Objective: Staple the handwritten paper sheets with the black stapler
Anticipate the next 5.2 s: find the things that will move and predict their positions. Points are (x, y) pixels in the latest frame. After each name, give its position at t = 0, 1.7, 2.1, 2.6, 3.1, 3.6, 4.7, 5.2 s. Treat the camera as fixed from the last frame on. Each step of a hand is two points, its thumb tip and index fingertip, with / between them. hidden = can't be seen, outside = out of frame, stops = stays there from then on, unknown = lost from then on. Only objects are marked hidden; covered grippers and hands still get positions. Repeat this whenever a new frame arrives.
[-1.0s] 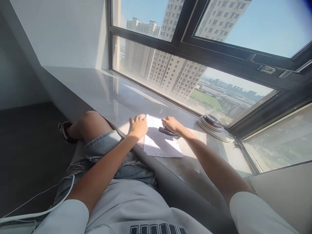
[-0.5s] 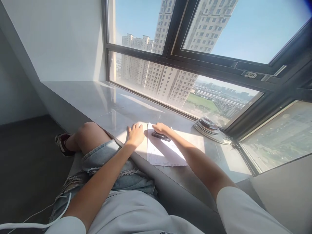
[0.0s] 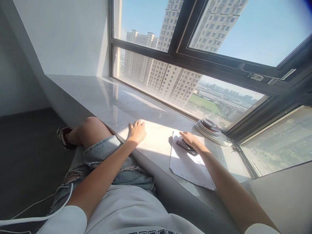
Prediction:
black stapler: (187, 147) hidden (162, 135) (164, 135) (165, 134) (166, 134) (168, 135) (169, 135)
handwritten paper sheets: (189, 162) (150, 138) (159, 150) (164, 149) stops
left hand: (141, 129)/(145, 126) (131, 124)/(134, 120) (134, 125)/(139, 126) (154, 137)/(157, 134) (158, 142)/(157, 129) (160, 140)/(158, 131) (157, 138)/(157, 131) (157, 138)/(157, 130)

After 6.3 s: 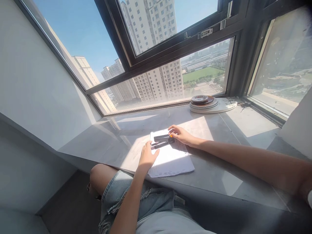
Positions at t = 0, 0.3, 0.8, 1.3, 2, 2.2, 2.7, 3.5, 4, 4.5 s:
black stapler: (163, 140) (163, 141) (163, 141) (161, 144) (161, 148) (161, 148) (161, 147) (166, 136) (165, 139) (165, 139)
strip of staples: hidden hidden hidden hidden (152, 146) (152, 146) (152, 145) (151, 148) (155, 150) (163, 155)
left hand: (157, 150)/(153, 142) (157, 150)/(153, 142) (144, 146)/(141, 139) (146, 146)/(150, 143) (145, 147)/(151, 145) (145, 147)/(151, 144) (146, 147)/(151, 144) (152, 150)/(153, 145) (157, 151)/(157, 146) (167, 158)/(166, 153)
right hand: (170, 135)/(168, 132) (169, 134)/(169, 135) (169, 143)/(168, 139) (170, 144)/(166, 143) (170, 149)/(166, 151) (170, 151)/(166, 152) (172, 150)/(165, 151) (171, 139)/(172, 136) (169, 142)/(170, 137) (167, 156)/(164, 156)

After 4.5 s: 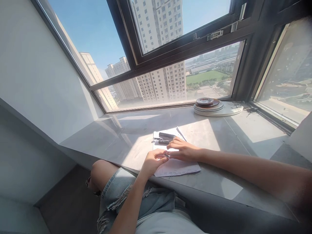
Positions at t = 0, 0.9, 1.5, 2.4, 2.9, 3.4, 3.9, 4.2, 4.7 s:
strip of staples: (166, 155) (174, 132) hidden hidden hidden hidden hidden hidden hidden
strip of staples: hidden hidden hidden hidden hidden (144, 133) (152, 135) (156, 137) hidden
left hand: (169, 158)/(169, 153) (166, 157)/(167, 154) (164, 151)/(165, 146) (147, 134)/(148, 132) (147, 132)/(148, 133) (147, 131)/(146, 133) (154, 135)/(153, 133) (157, 139)/(156, 134) (157, 140)/(156, 137)
right hand: (170, 156)/(167, 156) (176, 133)/(176, 135) (190, 126)/(188, 129) (190, 126)/(187, 126) (190, 126)/(186, 125) (191, 126)/(187, 126) stops

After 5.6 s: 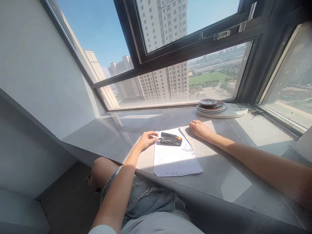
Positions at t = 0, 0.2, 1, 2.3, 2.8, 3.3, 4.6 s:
black stapler: (171, 139) (171, 139) (169, 139) (187, 140) (187, 140) (144, 141) (168, 142)
handwritten paper sheets: (175, 153) (175, 153) (175, 153) (175, 153) (175, 153) (139, 159) (173, 156)
right hand: (193, 127)/(190, 128) (193, 127)/(190, 128) (174, 144)/(177, 142) (183, 128)/(185, 129) (179, 133)/(177, 129) (142, 137)/(139, 134) (166, 142)/(160, 136)

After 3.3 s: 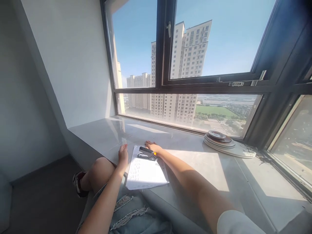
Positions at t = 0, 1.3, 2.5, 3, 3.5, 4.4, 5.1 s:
black stapler: (147, 153) (173, 161) stops
handwritten paper sheets: (146, 169) (175, 178) stops
left hand: (126, 147)/(128, 145) (136, 153)/(138, 152) (136, 153)/(138, 152) (166, 170)/(166, 159) (167, 171)/(166, 161) (165, 170)/(164, 159) (164, 168)/(163, 160)
right hand: (146, 148)/(144, 145) (170, 161)/(164, 153) (170, 154)/(167, 155) (173, 154)/(173, 156) (175, 160)/(175, 158) (180, 156)/(176, 159) (179, 157)/(177, 160)

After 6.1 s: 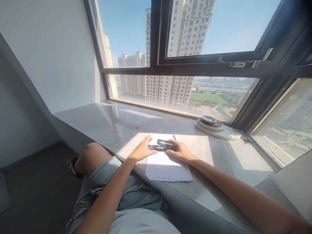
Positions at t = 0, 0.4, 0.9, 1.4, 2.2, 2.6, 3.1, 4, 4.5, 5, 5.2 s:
black stapler: (165, 146) (166, 142) (164, 145) (165, 147) (163, 148) (163, 148) (163, 148) (163, 147) (163, 147) (169, 139) (170, 139)
strip of staples: hidden hidden (152, 141) (151, 140) (143, 133) hidden hidden hidden hidden hidden hidden
left hand: (157, 153)/(154, 139) (144, 135)/(146, 133) (151, 141)/(152, 139) (156, 140)/(154, 137) (146, 134)/(146, 134) (140, 132)/(142, 128) (140, 133)/(141, 134) (149, 139)/(151, 136) (144, 140)/(150, 140) (146, 148)/(152, 146) (147, 147)/(152, 146)
right hand: (168, 148)/(166, 144) (170, 147)/(167, 142) (172, 148)/(165, 146) (166, 151)/(166, 145) (182, 134)/(180, 134) (188, 136)/(185, 136) (190, 136)/(188, 136) (172, 144)/(170, 144) (168, 145)/(167, 146) (172, 141)/(173, 139) (172, 140)/(174, 139)

